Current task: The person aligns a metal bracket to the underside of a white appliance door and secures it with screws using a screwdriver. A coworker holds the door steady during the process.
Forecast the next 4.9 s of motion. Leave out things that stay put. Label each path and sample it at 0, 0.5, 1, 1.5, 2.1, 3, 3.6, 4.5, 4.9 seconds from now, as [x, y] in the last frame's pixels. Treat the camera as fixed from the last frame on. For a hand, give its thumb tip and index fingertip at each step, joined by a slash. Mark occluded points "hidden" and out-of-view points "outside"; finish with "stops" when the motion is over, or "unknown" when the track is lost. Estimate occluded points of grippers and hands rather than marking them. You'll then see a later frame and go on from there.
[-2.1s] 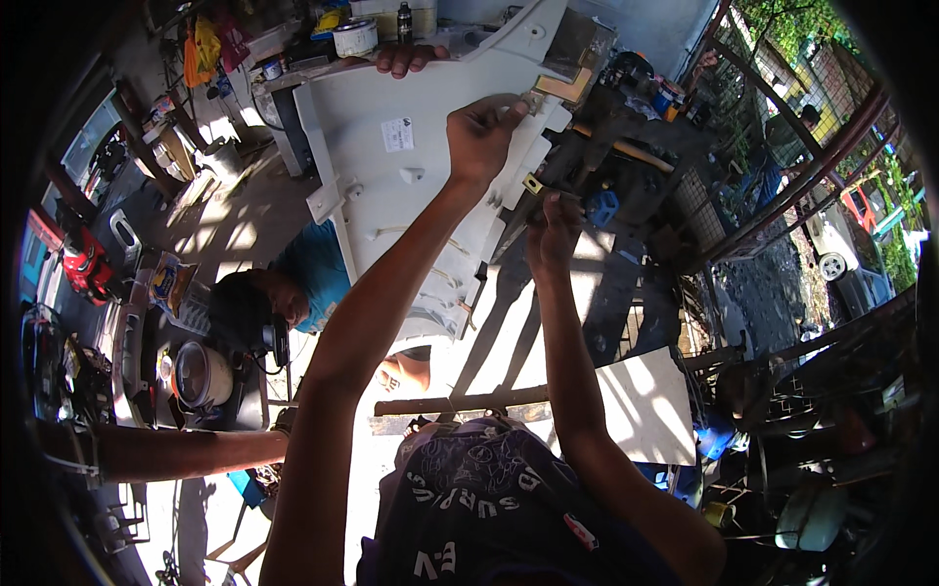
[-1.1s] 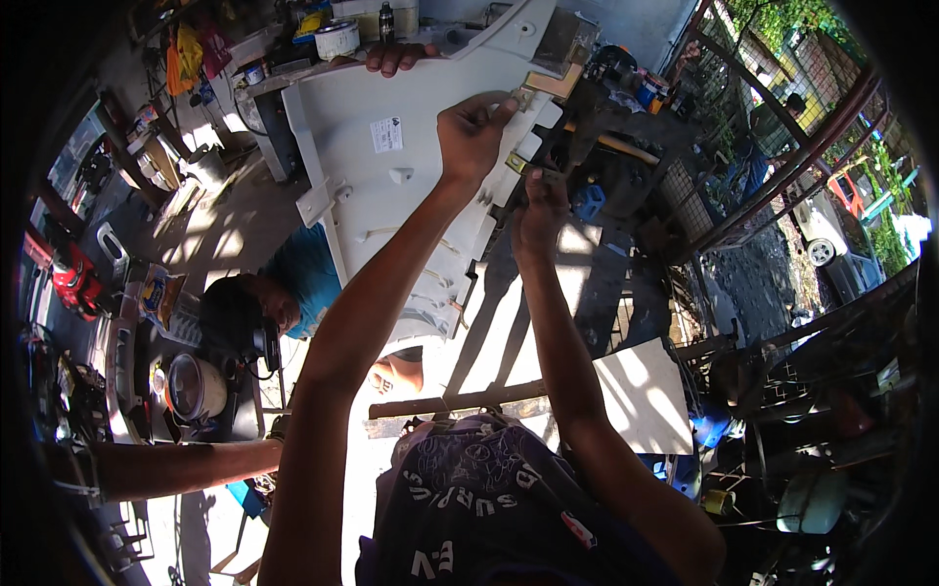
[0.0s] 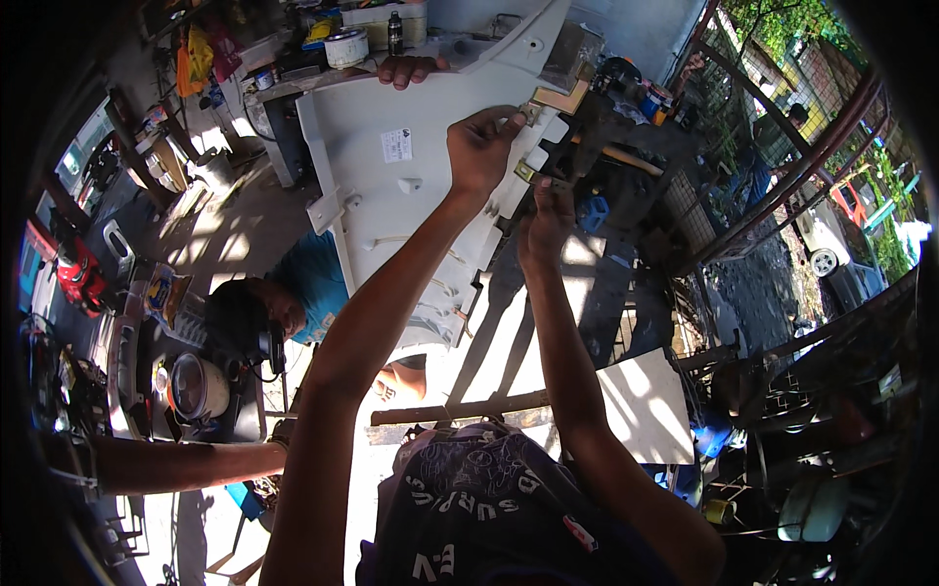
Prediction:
brass Z-shaped bracket: [558, 100] [554, 101] [557, 101] [561, 100] [564, 99] [567, 102] [567, 99] [574, 107] [581, 114]
black bar with brass bracket: [534, 180] [533, 180] [535, 180] [538, 179] [539, 178] [540, 184] [541, 181] [548, 186] [572, 255]
left hand: [522, 120]/[517, 117] [521, 119]/[515, 117] [522, 119]/[517, 116] [524, 119]/[521, 115] [528, 117]/[524, 114] [530, 123]/[524, 120] [532, 119]/[525, 116] [537, 123]/[530, 121] [541, 133]/[535, 130]
right hand: [544, 183]/[544, 176] [542, 184]/[544, 171] [542, 187]/[541, 178] [544, 186]/[543, 182] [543, 183]/[544, 185] [544, 189]/[545, 188] [546, 183]/[548, 186] [555, 192]/[555, 191] [579, 262]/[577, 255]

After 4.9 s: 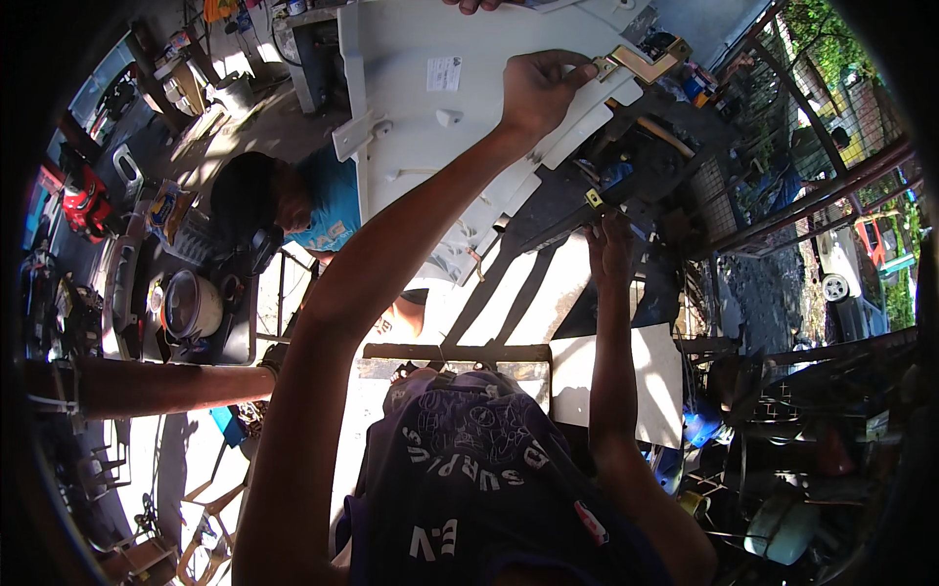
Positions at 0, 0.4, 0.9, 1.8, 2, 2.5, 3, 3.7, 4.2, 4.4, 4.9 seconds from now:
brass Z-shaped bracket: [638, 64] [643, 63] hidden hidden [662, 58] [655, 48] [637, 49] [630, 55] [630, 52] stops
black bar with brass bracket: [600, 208] [519, 276] [491, 266] [492, 258] [488, 257] [490, 257] [494, 261] [527, 281] [537, 290] [532, 293] [586, 192]
left hand: [594, 74]/[588, 71] [603, 70]/[598, 66] [600, 61]/[597, 57] [602, 58]/[598, 54] [604, 60]/[600, 56] [597, 53]/[593, 50] [590, 58]/[588, 56] [583, 65]/[581, 63] [586, 61]/[583, 59] stops
right hand: [606, 217]/[605, 210] [524, 281]/[520, 276] [497, 270]/[494, 265] [494, 266]/[491, 257] [494, 266]/[490, 259] [495, 265]/[490, 257] [507, 269]/[503, 263] [537, 280]/[535, 275] [546, 275]/[535, 272] [552, 274]/[535, 273] [592, 196]/[586, 188]

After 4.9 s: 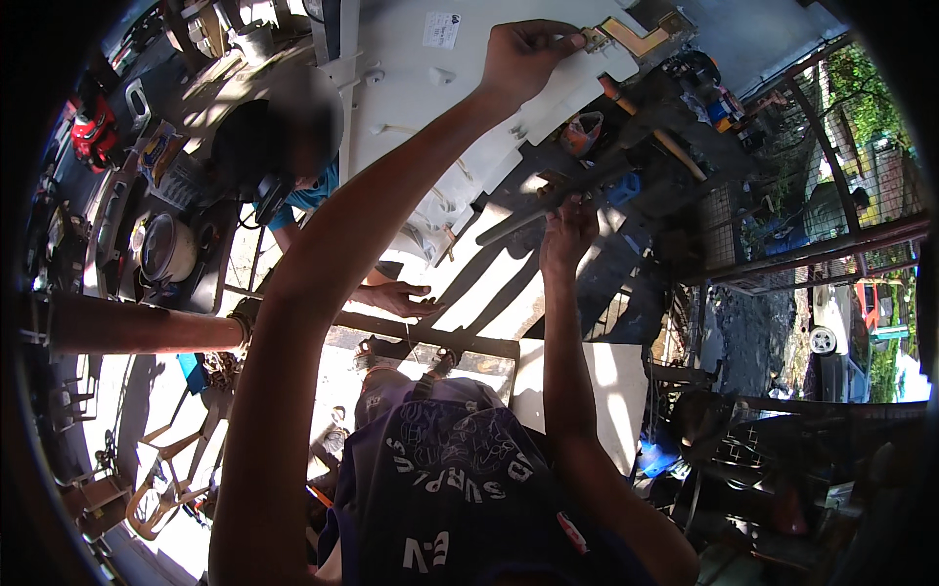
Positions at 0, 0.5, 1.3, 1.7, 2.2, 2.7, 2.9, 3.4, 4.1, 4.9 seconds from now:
brass Z-shaped bracket: [631, 38] [617, 27] [613, 32] [614, 30] [620, 37] [619, 37] [621, 38] [615, 32] stops
black bar with brass bracket: [569, 190] [576, 163] [590, 136] [581, 168] [585, 175] [546, 162] [538, 162] [535, 157] [529, 151] [525, 153]
left hand: [581, 42]/[579, 37] [572, 35]/[569, 31] [569, 36]/[565, 35] [567, 37]/[564, 37] [573, 42]/[568, 43] [569, 38]/[565, 39] [573, 38]/[570, 36] [567, 35]/[562, 31] stops
right hand: [574, 195]/[570, 186] [587, 169]/[588, 156] [571, 153]/[593, 132] [579, 185]/[580, 166] [575, 201]/[564, 187] [546, 190]/[530, 166] [544, 182]/[532, 175] [539, 175]/[525, 168] [537, 171]/[519, 159] [526, 158]/[541, 142]

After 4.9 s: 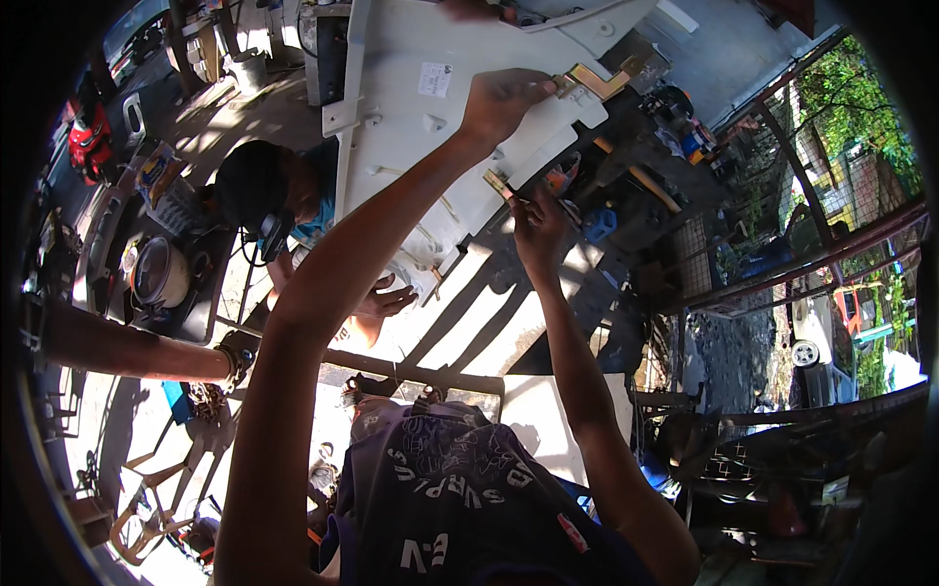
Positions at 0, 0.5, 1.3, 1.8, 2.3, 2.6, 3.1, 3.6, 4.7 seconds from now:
brass Z-shaped bracket: [594, 82] [594, 82] [596, 85] [594, 84] [572, 74] [568, 73] [577, 84] stops
left hand: [554, 87]/[551, 84] [553, 88]/[551, 85] [554, 90]/[551, 89] [556, 92]/[554, 91] [539, 85]/[536, 85] [534, 84]/[534, 83] [541, 89]/[538, 89] stops

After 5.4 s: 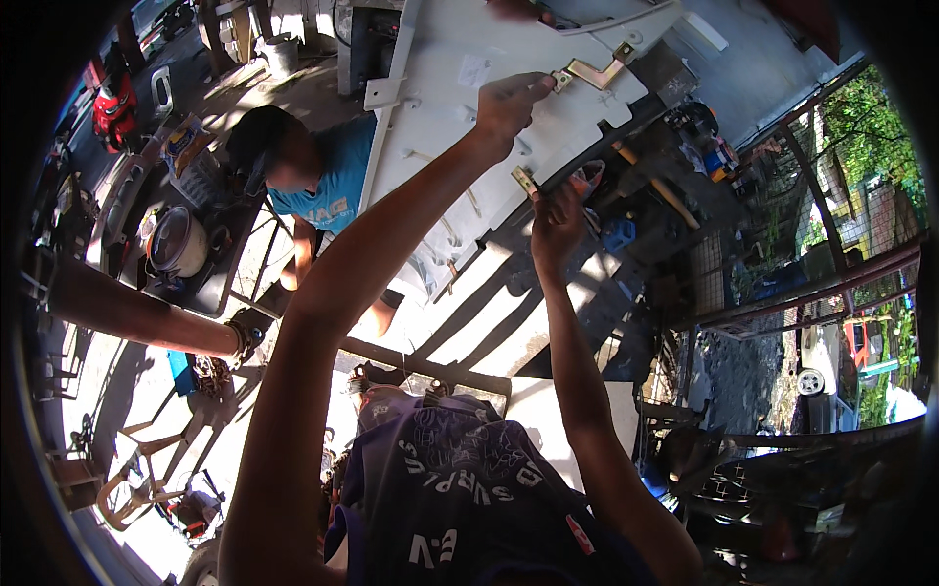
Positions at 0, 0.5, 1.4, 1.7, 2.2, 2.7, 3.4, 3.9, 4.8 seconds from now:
brass Z-shaped bracket: [591, 75] [509, 95] [255, 352] [229, 306] [227, 285] hidden hidden hidden hidden
black bar with brass bracket: [536, 195] [537, 206] [507, 187] [548, 206] [565, 225] [546, 225] [512, 199] stops
black and orange screwdriver: hidden hidden hidden hidden hidden hidden [268, 329] [473, 400] [462, 386]
left hand: [552, 82]/[551, 83] [476, 111]/[485, 113] [257, 373]/[259, 371] [220, 318]/[220, 321] [228, 278]/[222, 281] [224, 273]/[223, 272] [276, 341]/[270, 323] [431, 379]/[429, 373] [405, 305]/[414, 303]
right hand: [538, 201]/[557, 189] [546, 213]/[562, 210] [542, 196]/[558, 199] [579, 216]/[594, 208] [605, 250]/[608, 225] [578, 260]/[609, 244] [528, 282]/[551, 266] [465, 436]/[470, 410] [458, 429]/[464, 391]

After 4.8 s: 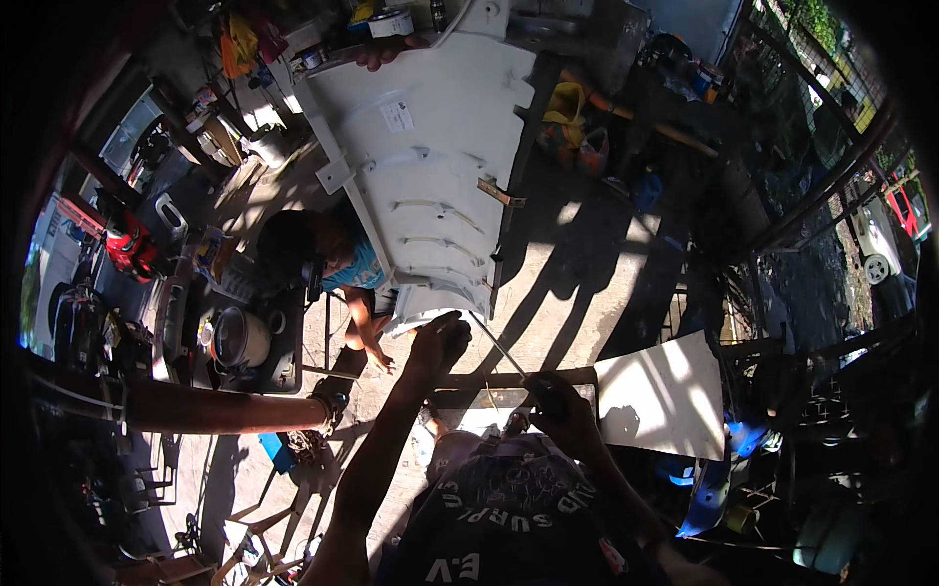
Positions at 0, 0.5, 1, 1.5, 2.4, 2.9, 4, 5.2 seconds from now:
black bar with brass bracket: [509, 201] [509, 201] [509, 201] [509, 201] [517, 188] [508, 178] [501, 173] [524, 177]
black and orange screwdriver: [525, 378] [548, 373] [549, 367] [503, 350] [472, 302] [455, 279] [448, 279] [557, 200]
left hand: [454, 322]/[463, 318] [460, 295]/[469, 296] [468, 298]/[463, 311] [469, 265]/[473, 276] [510, 184]/[543, 176] [498, 181]/[515, 160] [493, 172]/[512, 160] [486, 166]/[493, 159]
right hand: [533, 419]/[528, 382] [558, 408]/[557, 371] [562, 407]/[559, 369] [500, 383]/[508, 350] [459, 322]/[482, 303] [436, 298]/[464, 277] [428, 298]/[447, 281] [516, 185]/[535, 185]

